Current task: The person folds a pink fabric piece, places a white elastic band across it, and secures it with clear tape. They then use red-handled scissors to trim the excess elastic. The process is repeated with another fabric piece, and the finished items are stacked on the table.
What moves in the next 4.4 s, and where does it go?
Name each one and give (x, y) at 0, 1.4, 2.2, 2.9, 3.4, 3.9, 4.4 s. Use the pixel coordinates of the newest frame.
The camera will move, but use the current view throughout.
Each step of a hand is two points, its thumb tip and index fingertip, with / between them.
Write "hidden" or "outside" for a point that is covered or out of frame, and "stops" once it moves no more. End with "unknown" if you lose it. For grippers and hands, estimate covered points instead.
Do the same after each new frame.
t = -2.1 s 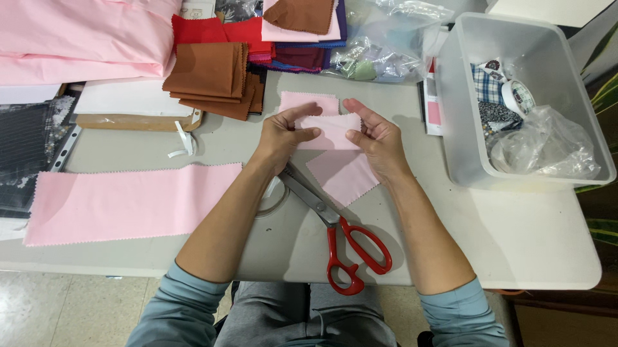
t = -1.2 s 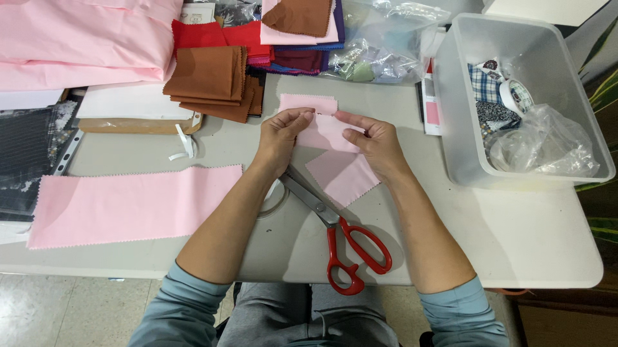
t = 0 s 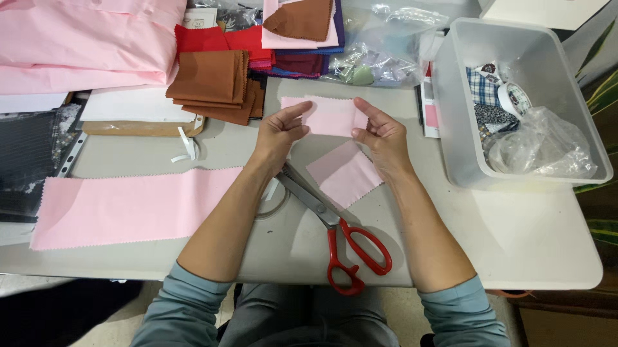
folded pink fabric piece: (333, 116) (310, 109) stops
pink fabric square: (346, 174) (350, 161) stops
red-handled scissors: (328, 216) (328, 216) (328, 216) (329, 212) (350, 227) (380, 249) (378, 248)
thin roll of white tape: (269, 197) (269, 197) (262, 196) (262, 192) (277, 182) (318, 188) (303, 185)
left hand: (310, 131)/(308, 104) (340, 211)/(338, 201) (265, 218)/(258, 206) (283, 206)/(271, 206) (288, 201)/(281, 202) (318, 205)/(313, 191) (334, 192)/(337, 173)
right hand: (350, 134)/(360, 102) (375, 170)/(389, 151) (345, 254)/(357, 218) (340, 269)/(356, 232) (374, 276)/(364, 257) (409, 295)/(380, 286) (402, 293)/(380, 280)

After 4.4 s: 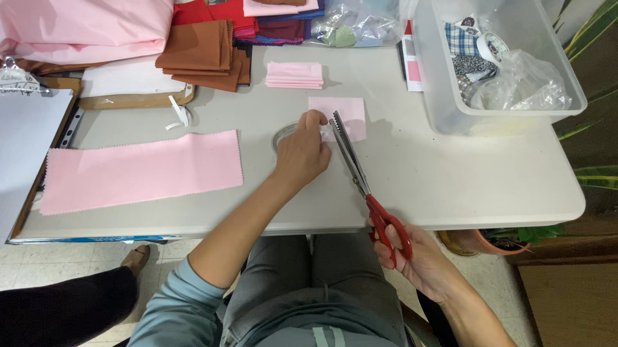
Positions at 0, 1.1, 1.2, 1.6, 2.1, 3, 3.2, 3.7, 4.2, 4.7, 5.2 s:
red-handled scissors: (364, 190) (383, 173) (384, 170) (384, 168) (386, 168) (390, 164) (389, 166) (388, 164) (426, 138) (414, 136) (414, 136)
thin roll of white tape: (290, 140) (304, 137) (303, 137) (301, 137) (300, 137) (295, 142) (292, 143) (287, 142) (285, 150) hidden hidden
left hand: (320, 145)/(322, 126) (325, 127)/(324, 116) (322, 126)/(323, 114) (320, 131)/(322, 113) (319, 129)/(326, 114) (304, 134)/(316, 125) (309, 132)/(315, 125) (309, 125)/(306, 126) (308, 140)/(308, 135) (313, 143)/(315, 140) (312, 144)/(313, 138)
right hand: (386, 225)/(367, 220) (391, 233)/(407, 199) (392, 232)/(408, 190) (396, 230)/(422, 174) (400, 230)/(433, 168) (406, 226)/(463, 159) (405, 228)/(472, 160) (402, 228)/(468, 153) (418, 195)/(448, 147) (374, 129)/(376, 121) (325, 123)/(322, 131)

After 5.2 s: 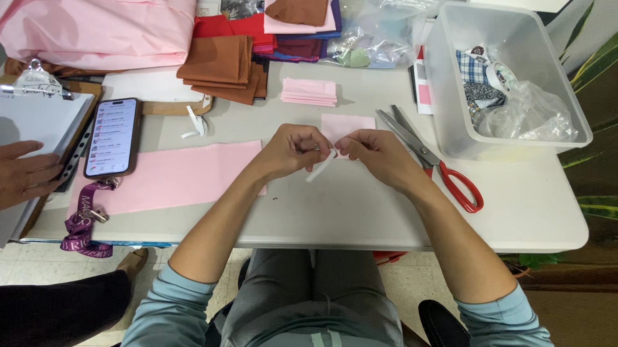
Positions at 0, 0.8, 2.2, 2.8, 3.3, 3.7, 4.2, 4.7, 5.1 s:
left hand: (327, 160)/(329, 154) (325, 160)/(327, 156) (311, 157)/(314, 155) (313, 160)/(310, 153) (311, 161)/(309, 153) (309, 163)/(306, 155) (313, 156)/(315, 151) (315, 161)/(318, 156) (318, 162)/(323, 159)
right hand: (343, 141)/(337, 148) (344, 142)/(335, 149) (327, 145)/(320, 145) (325, 142)/(321, 142) (322, 145)/(317, 150) (327, 147)/(321, 148) (348, 132)/(330, 144) (336, 140)/(336, 145) (330, 147)/(333, 140)

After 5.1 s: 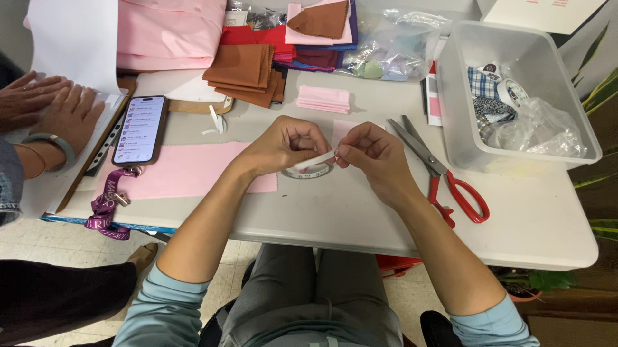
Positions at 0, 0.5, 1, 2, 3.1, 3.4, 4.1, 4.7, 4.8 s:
thin roll of white tape: (308, 168) (297, 174) (286, 163) (327, 144) (303, 142) stops
left hand: (327, 161)/(332, 158) (311, 158)/(313, 137) (296, 144)/(304, 117) (339, 137)/(334, 145) (329, 142)/(330, 143) (327, 145)/(329, 148) (331, 148)/(333, 150) stops
right hand: (339, 148)/(342, 142) (328, 149)/(333, 143) (332, 130)/(333, 127) (377, 135)/(382, 131) (372, 156)/(379, 151) (373, 155)/(378, 153) (366, 153)/(378, 150) stops

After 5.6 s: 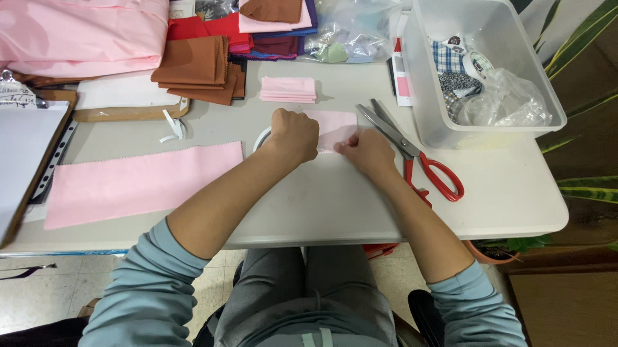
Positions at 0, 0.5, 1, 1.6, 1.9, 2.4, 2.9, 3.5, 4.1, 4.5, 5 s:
pink fabric square: (332, 130) (332, 130) (332, 129) (336, 129) (332, 130) (327, 128) (326, 132) (328, 133) (310, 149) (299, 154) (310, 155)
thin roll of white tape: (266, 140) (265, 140) (265, 139) (266, 139) (265, 139) (279, 164) (275, 162) (268, 162) (261, 181) (256, 181) (256, 173)
left hand: (301, 144)/(300, 143) (304, 148)/(298, 143) (302, 147)/(294, 145) (300, 148)/(293, 145) (296, 145)/(293, 145) (292, 143)/(293, 144) (292, 139)/(293, 142) (287, 141)/(286, 146) (288, 158)/(282, 165) (282, 157)/(279, 165) (282, 158)/(280, 162)
right hand: (341, 147)/(348, 151) (344, 143)/(346, 153) (345, 138)/(346, 153) (341, 141)/(349, 144) (350, 133)/(348, 140) (341, 144)/(334, 147) (334, 133)/(329, 130) (331, 146)/(324, 142) (313, 159)/(310, 145) (309, 163)/(305, 146) (325, 162)/(317, 157)

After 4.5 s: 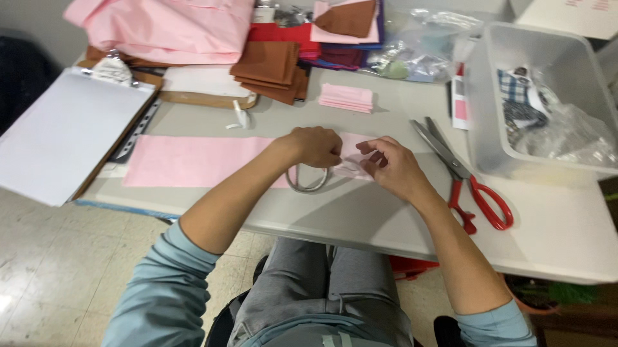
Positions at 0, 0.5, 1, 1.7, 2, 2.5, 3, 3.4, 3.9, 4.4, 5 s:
pink fabric square: (355, 154) (363, 157) (365, 156) (368, 155) (369, 157) (371, 156) stops
thin roll of white tape: (307, 174) (309, 167) (303, 168) (309, 162) (305, 165) (307, 171) (308, 174) (311, 176) stops
left hand: (336, 156)/(332, 163) (335, 157)/(332, 160) (326, 155)/(328, 158) (333, 154)/(335, 158) (328, 154)/(328, 155) (342, 173)/(341, 164) (348, 173)/(346, 167) (352, 171)/(354, 168) (351, 169)/(350, 167) stops
right hand: (362, 164)/(360, 148) (376, 167)/(369, 161) (369, 179)/(367, 178) (380, 179)/(374, 184) (383, 181)/(375, 187) (375, 180)/(372, 184) (369, 181)/(369, 183) stops

